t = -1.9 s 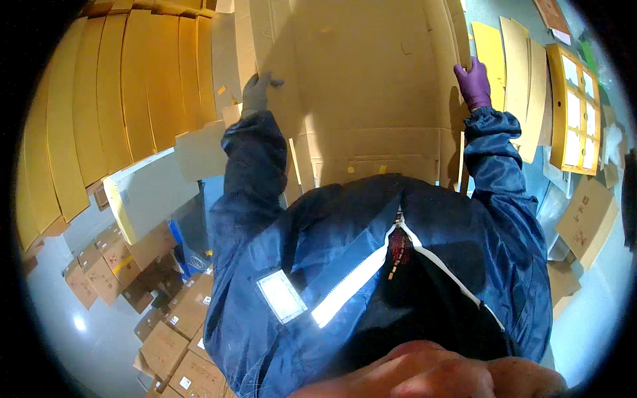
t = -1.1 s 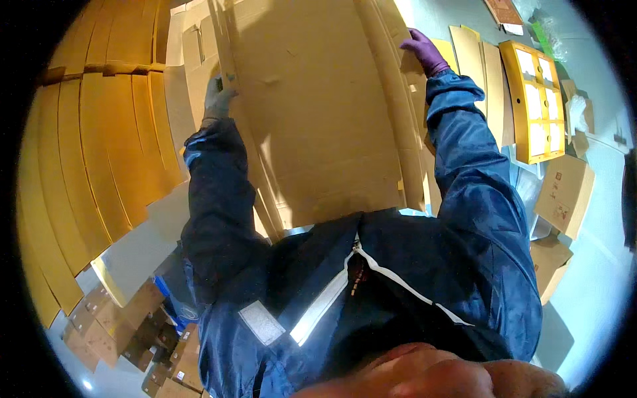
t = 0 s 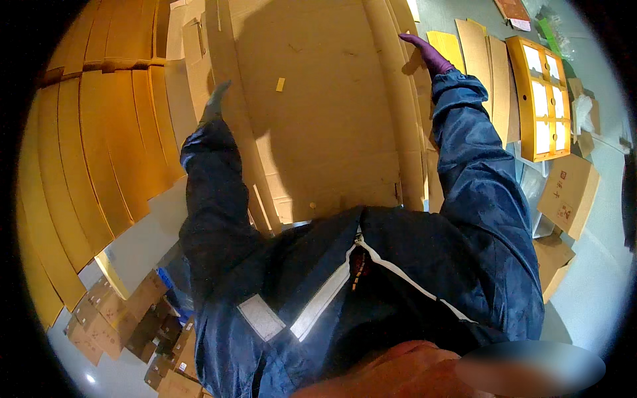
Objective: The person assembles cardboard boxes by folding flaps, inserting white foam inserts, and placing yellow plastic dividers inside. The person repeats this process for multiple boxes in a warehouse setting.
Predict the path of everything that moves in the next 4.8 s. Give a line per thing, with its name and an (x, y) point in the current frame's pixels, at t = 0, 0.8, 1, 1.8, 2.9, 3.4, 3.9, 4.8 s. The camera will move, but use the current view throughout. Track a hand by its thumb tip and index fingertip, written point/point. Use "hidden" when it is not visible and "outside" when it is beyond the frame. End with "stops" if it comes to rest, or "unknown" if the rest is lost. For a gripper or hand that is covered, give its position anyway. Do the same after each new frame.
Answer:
yellow and brown cardboard box tray: (317, 85) (310, 79) (305, 87) (281, 19) (315, 81) (319, 93) (319, 94) (312, 66)
left hand: (226, 81)/(238, 78) (244, 89)/(224, 89) (237, 96)/(221, 91) (109, 158)/(109, 135) (242, 120)/(232, 109) (266, 179)/(266, 161) (276, 167)/(263, 163) (297, 130)/(297, 121)
right hand: (403, 34)/(398, 33) (374, 49)/(399, 45) (374, 52)/(393, 49) (544, 47)/(523, 21) (409, 65)/(404, 49) (429, 126)/(406, 118) (414, 151)/(394, 148) (357, 113)/(368, 103)

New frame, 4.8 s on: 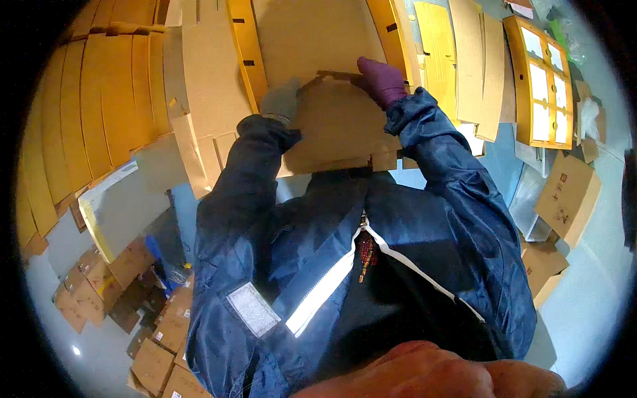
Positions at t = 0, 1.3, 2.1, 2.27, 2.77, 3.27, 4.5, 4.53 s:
yellow and brown cardboard box tray: (314, 32) (310, 58) (288, 64) (293, 58) (308, 54) (323, 47) (298, 78) (299, 77)
left hand: (294, 92)/(295, 84) (340, 92)/(337, 81) (344, 84)/(344, 81) (346, 92)/(349, 81) (341, 94)/(345, 83) (343, 98)/(352, 90) (277, 140)/(279, 134) (273, 140)/(275, 132)
right hand: (354, 78)/(365, 70) (347, 144)/(335, 132) (336, 163)/(333, 153) (320, 145)/(317, 137) (349, 143)/(347, 136) (382, 118)/(376, 112) (365, 120)/(364, 114) (365, 119)/(364, 114)

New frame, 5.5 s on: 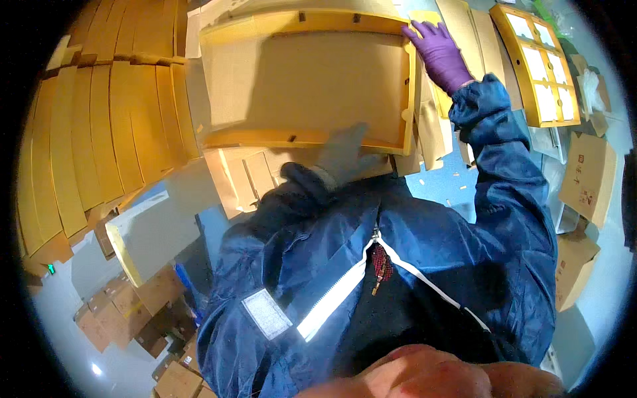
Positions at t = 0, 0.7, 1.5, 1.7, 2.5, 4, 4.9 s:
yellow and brown cardboard box tray: (314, 80) (359, 70) (353, 62) (351, 63) (350, 45) (353, 74) (346, 76)
left hand: (365, 160)/(356, 132) (317, 80)/(300, 59) (287, 138)/(298, 134) (292, 136)/(300, 134) (352, 97)/(342, 96) (358, 123)/(354, 108) (363, 120)/(363, 115)
right hand: (419, 58)/(396, 37) (401, 130)/(388, 127) (430, 109)/(426, 111) (427, 124)/(423, 124) (395, 92)/(407, 88) (388, 116)/(389, 115) (384, 117)/(382, 111)

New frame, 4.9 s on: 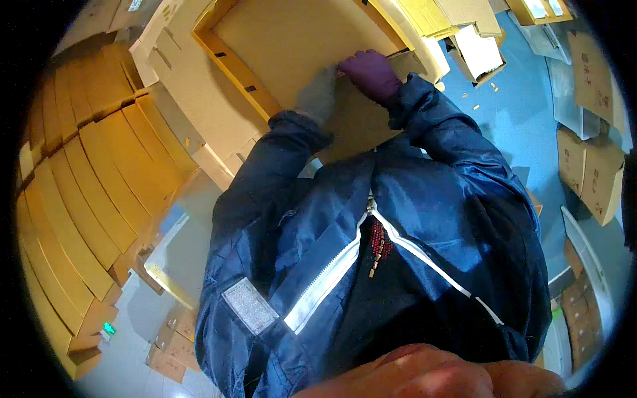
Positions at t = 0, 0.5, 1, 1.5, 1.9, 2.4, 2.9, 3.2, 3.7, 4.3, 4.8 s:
yellow and brown cardboard box tray: (297, 45) (301, 44) (311, 32) (302, 39) (296, 43) (317, 39) (311, 64) (316, 68) (308, 72) (320, 67) (289, 57)
left hand: (331, 84)/(330, 77) (351, 84)/(343, 81) (358, 78)/(348, 74) (353, 82)/(350, 73) (350, 80)/(348, 70) (364, 92)/(367, 90) (346, 144)/(339, 118) (345, 148)/(344, 133) (312, 150)/(311, 145) (325, 160)/(312, 131) (325, 132)/(311, 115)
right hand: (352, 74)/(349, 67) (387, 123)/(375, 113) (376, 122)/(366, 110) (351, 144)/(346, 139) (377, 132)/(372, 124) (406, 81)/(402, 74) (398, 96)/(387, 78) (407, 101)/(401, 95) (395, 100)/(394, 99) (508, 72)/(509, 68) (439, 232)/(438, 234)

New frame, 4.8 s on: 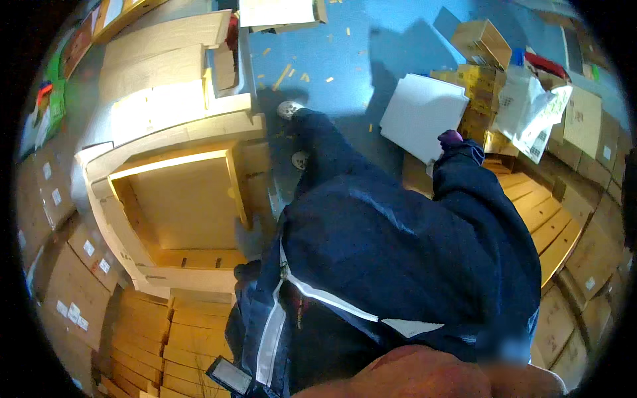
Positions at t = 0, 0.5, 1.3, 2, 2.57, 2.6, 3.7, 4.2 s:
yellow and brown cardboard box tray: (181, 209) (172, 199) stops
white foam insert sheet: (422, 116) (409, 108) (402, 96) (444, 5) (314, 74) (302, 85) (313, 206) (122, 278)
left hand: (254, 214)/(237, 215) (251, 184)/(226, 176) (336, 141)/(322, 131) (344, 64)/(311, 51) (242, 187)/(199, 181) (241, 196)/(201, 189) (267, 297)/(247, 308) outside/(203, 393)
right hand: (434, 138)/(435, 140) (429, 105)/(436, 101) (423, 76)/(426, 75) (510, 62)/(510, 46) (435, 63)/(459, 26) (428, 64)/(446, 26) (316, 132)/(169, 129) (207, 138)/(195, 130)

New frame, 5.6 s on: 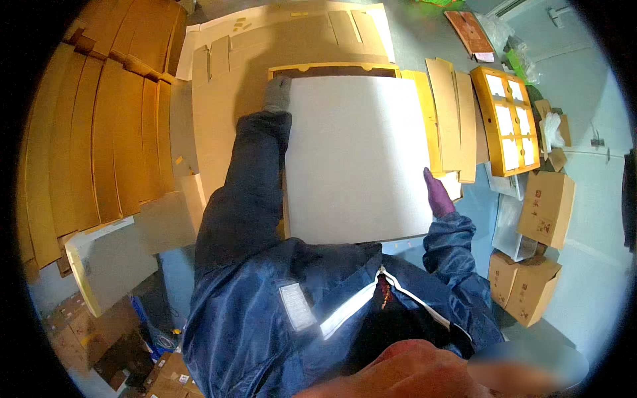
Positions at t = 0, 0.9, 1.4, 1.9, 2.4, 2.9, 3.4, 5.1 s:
yellow and brown cardboard box tray: (338, 149) (338, 149) (338, 149) (338, 149) (338, 149) (308, 122) (306, 115) (308, 130)
white foam insert sheet: (356, 159) (326, 155) (321, 165) (322, 157) (318, 149) (317, 137) (310, 118) (311, 130)
left hand: (280, 82)/(277, 83) (258, 133)/(234, 126) (250, 149)/(233, 137) (293, 230)/(267, 191) (304, 238)/(276, 203) (291, 218)/(270, 198) (286, 202)/(272, 186) (258, 96)/(239, 80)
right hand: (420, 168)/(414, 168) (399, 166)/(396, 178) (390, 152)/(388, 156) (386, 138)/(383, 144) (377, 128)/(385, 130) (393, 183)/(392, 137) (378, 147)/(380, 122) (311, 215)/(313, 214)

